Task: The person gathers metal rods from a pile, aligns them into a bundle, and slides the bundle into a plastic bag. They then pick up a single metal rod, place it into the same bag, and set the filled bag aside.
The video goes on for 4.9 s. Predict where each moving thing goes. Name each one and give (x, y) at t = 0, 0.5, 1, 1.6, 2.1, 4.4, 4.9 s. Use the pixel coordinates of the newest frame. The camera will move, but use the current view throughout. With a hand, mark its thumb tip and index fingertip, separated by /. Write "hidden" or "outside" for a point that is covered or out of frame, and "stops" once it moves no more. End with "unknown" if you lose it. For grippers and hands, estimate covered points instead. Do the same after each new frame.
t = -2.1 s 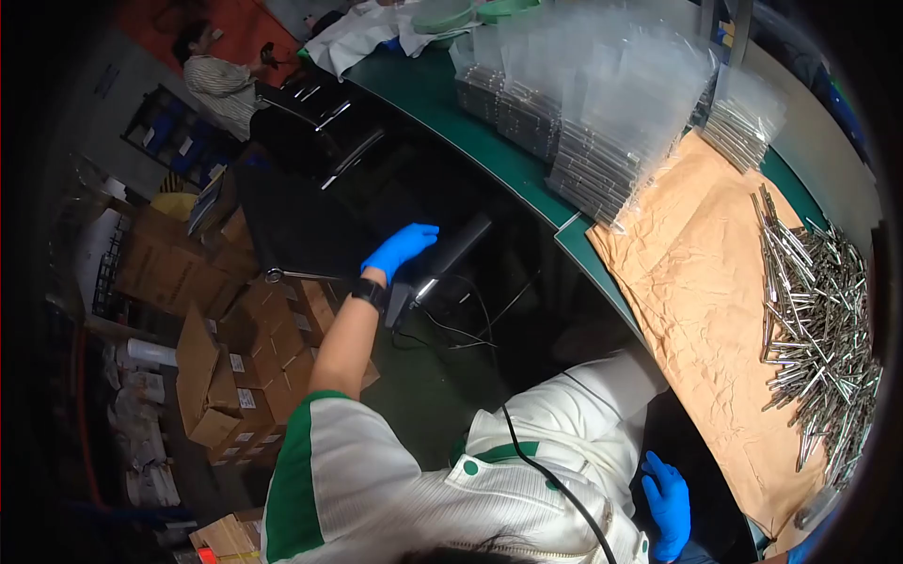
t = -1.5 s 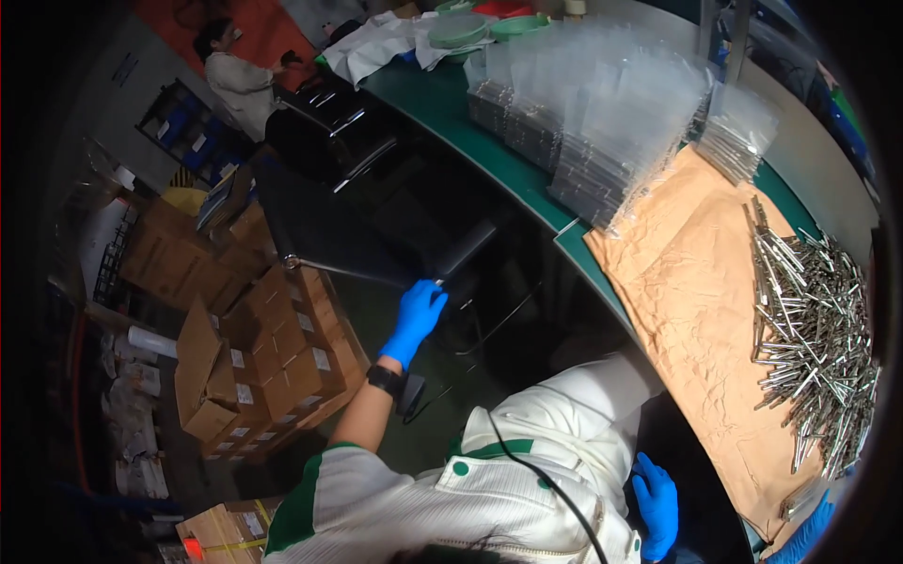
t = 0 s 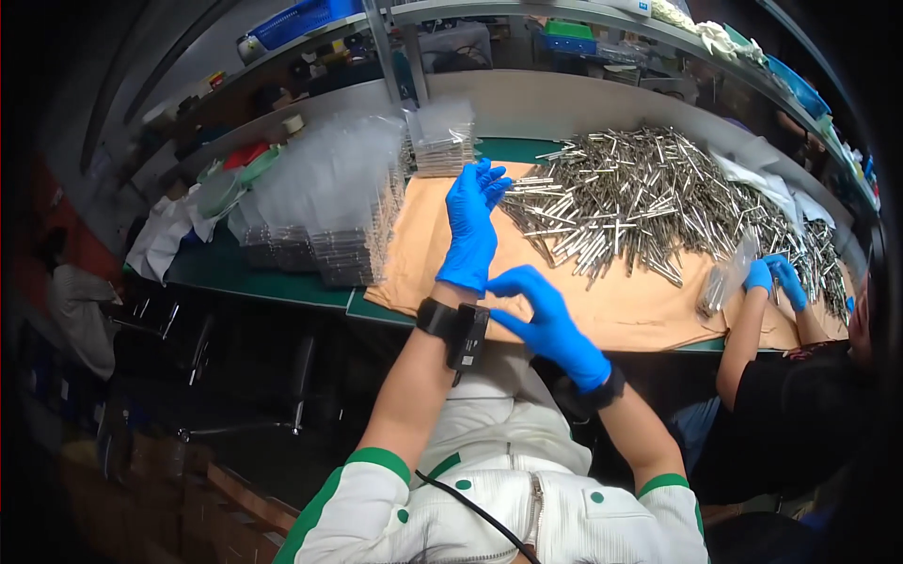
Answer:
left hand: (469, 163)/(488, 159) (470, 178)/(485, 173) (462, 188)/(480, 179) (459, 202)/(476, 196) (475, 207)/(492, 202) (421, 371)/(430, 363) (220, 132)/(258, 92)
right hand: (496, 309)/(492, 281) (483, 281)/(478, 261) (477, 293)/(473, 286) (601, 216)/(600, 194) (626, 181)/(631, 186) unknown

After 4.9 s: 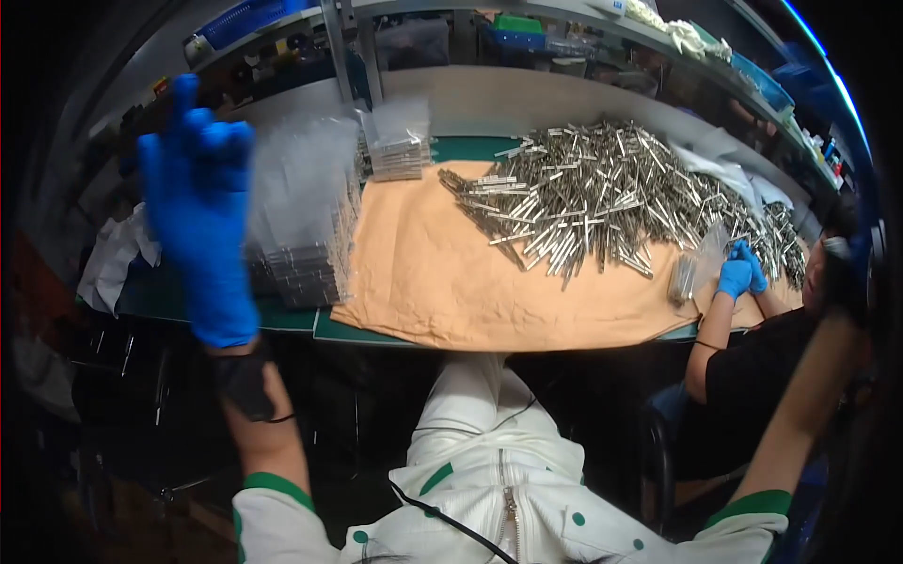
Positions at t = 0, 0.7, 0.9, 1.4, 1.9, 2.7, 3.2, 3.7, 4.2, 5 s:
bundle of metal rods: hidden hidden hidden hidden hidden hidden (457, 216) (447, 210) (485, 217) (550, 234)
left hand: (148, 144)/(194, 88) (386, 155)/(402, 146) (390, 145)/(404, 137) (415, 144)/(419, 137) (396, 205)/(406, 204) (478, 244)/(467, 203) (450, 248)/(432, 204) (439, 210)/(430, 192) (433, 203)/(423, 195) (490, 263)/(501, 247)
right hand: (753, 178)/(734, 133) (416, 301)/(412, 232) (424, 301)/(421, 234) (426, 306)/(415, 246) (444, 193)/(448, 178) (491, 184)/(488, 178) (461, 218)/(462, 202) (457, 230)/(457, 218) (468, 211)/(470, 204) (543, 213)/(539, 208)

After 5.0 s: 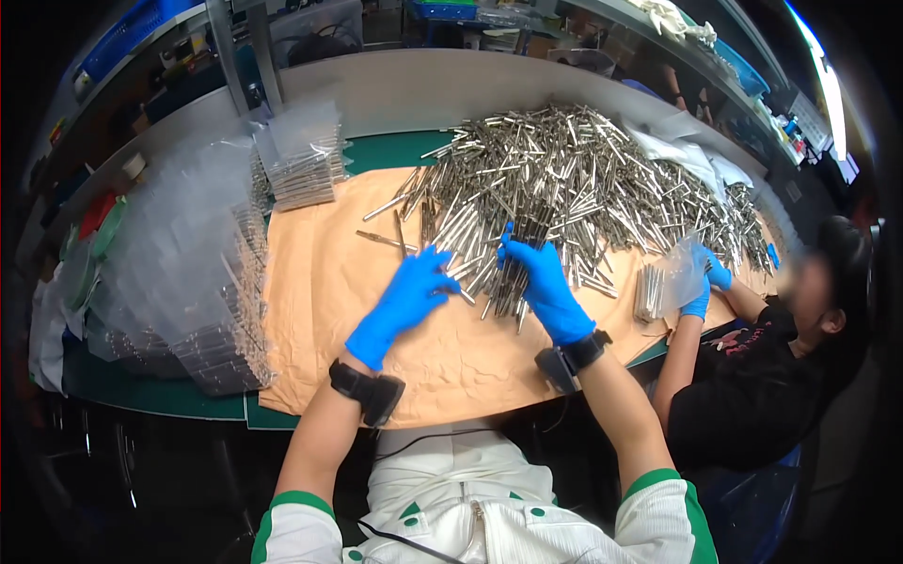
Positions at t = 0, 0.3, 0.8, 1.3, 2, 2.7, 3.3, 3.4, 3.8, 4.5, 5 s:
bundle of metal rods: (516, 268) (503, 279) (494, 302) (492, 325) (475, 300) (452, 309) (448, 307) (447, 302) (446, 298) (433, 286) (444, 299)
left hand: (446, 301)/(458, 282) (481, 311)/(486, 248) (519, 325)/(507, 253) (514, 345)/(521, 293) (491, 312)/(492, 288) (474, 316)/(472, 301) (472, 315)/(469, 303) (470, 310)/(467, 297) (468, 306)/(467, 290) (455, 300)/(456, 286) (464, 312)/(463, 293)
right hand: (508, 243)/(501, 235) (481, 303)/(482, 276) (473, 334)/(470, 298) (474, 345)/(466, 319) (464, 338)/(461, 314) (558, 345)/(542, 295) (786, 547)/(792, 539) (788, 541)/(789, 534) (819, 500)/(795, 498) (473, 280)/(458, 256) (468, 310)/(464, 285)

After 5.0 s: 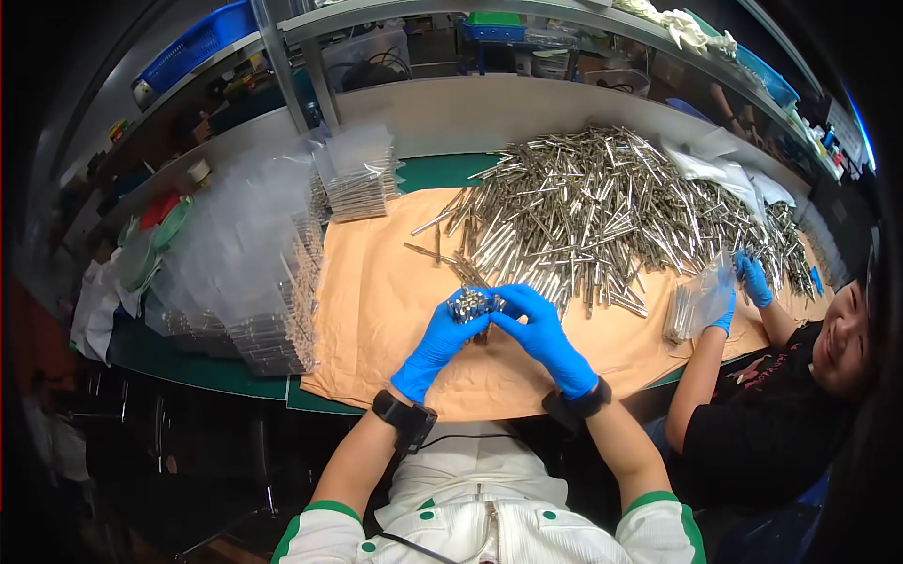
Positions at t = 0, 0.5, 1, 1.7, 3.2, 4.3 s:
bundle of metal rods: (473, 305) (467, 301) (473, 303) (464, 308) (458, 305) (450, 297)
left hand: (490, 317)/(491, 300) (485, 312)/(484, 290) (485, 318)/(487, 284) (488, 322)/(489, 300) (475, 300)/(481, 287) (470, 300)/(468, 276)
right hand: (494, 315)/(492, 293) (487, 307)/(491, 292) (473, 314)/(477, 298) (510, 256)/(500, 253) (521, 245)/(513, 244) (508, 289)/(510, 290)

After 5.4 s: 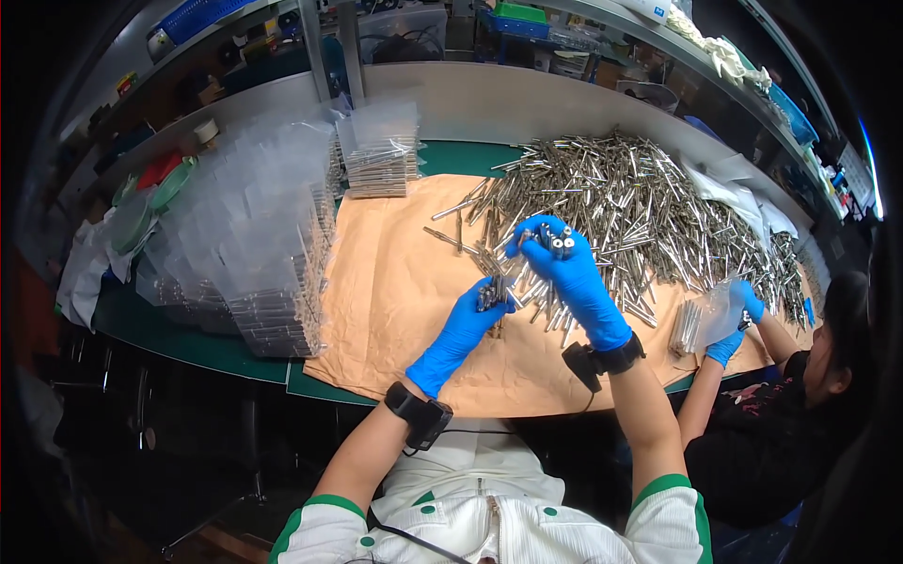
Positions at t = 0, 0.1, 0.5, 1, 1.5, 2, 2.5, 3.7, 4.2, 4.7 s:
bundle of metal rods: (492, 296) (496, 296) (495, 302) (471, 287) (463, 287) (526, 355) (521, 355) (501, 306) (501, 297) (498, 296)
left hand: (508, 305)/(511, 286) (509, 306)/(512, 287) (506, 308)/(508, 292) (491, 290)/(487, 275) (485, 291)/(476, 275) (527, 342)/(542, 335) (523, 356)/(546, 330) (516, 330)/(529, 286) (517, 319)/(526, 284) (513, 318)/(525, 281)
right hand: (513, 257)/(509, 235) (509, 265)/(505, 242) (493, 317)/(484, 294) (539, 256)/(534, 262) (494, 290)/(496, 296) (498, 364)/(486, 343) (515, 335)/(502, 320) (482, 335)/(475, 304) (484, 320)/(480, 294) (488, 320)/(480, 294)

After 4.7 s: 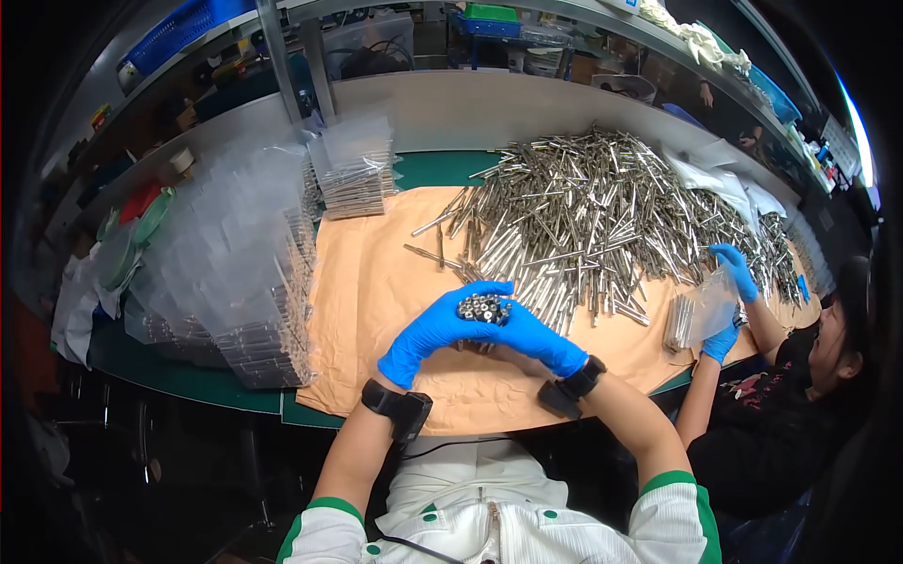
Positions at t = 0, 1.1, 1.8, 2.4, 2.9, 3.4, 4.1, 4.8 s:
bundle of metal rods: (483, 309) (482, 312) (460, 302) (460, 310) (464, 308) (465, 295) (457, 303) (462, 302)
left hand: (498, 332)/(509, 292) (501, 331)/(507, 297) (484, 315)/(485, 283) (481, 316)/(481, 290) (486, 322)/(487, 288) (487, 312)/(481, 269) (485, 313)/(478, 276) (487, 314)/(479, 265)
right hand: (474, 334)/(464, 308) (473, 333)/(466, 308) (456, 326)/(444, 304) (454, 334)/(438, 315) (459, 335)/(444, 313) (455, 329)/(441, 301) stops

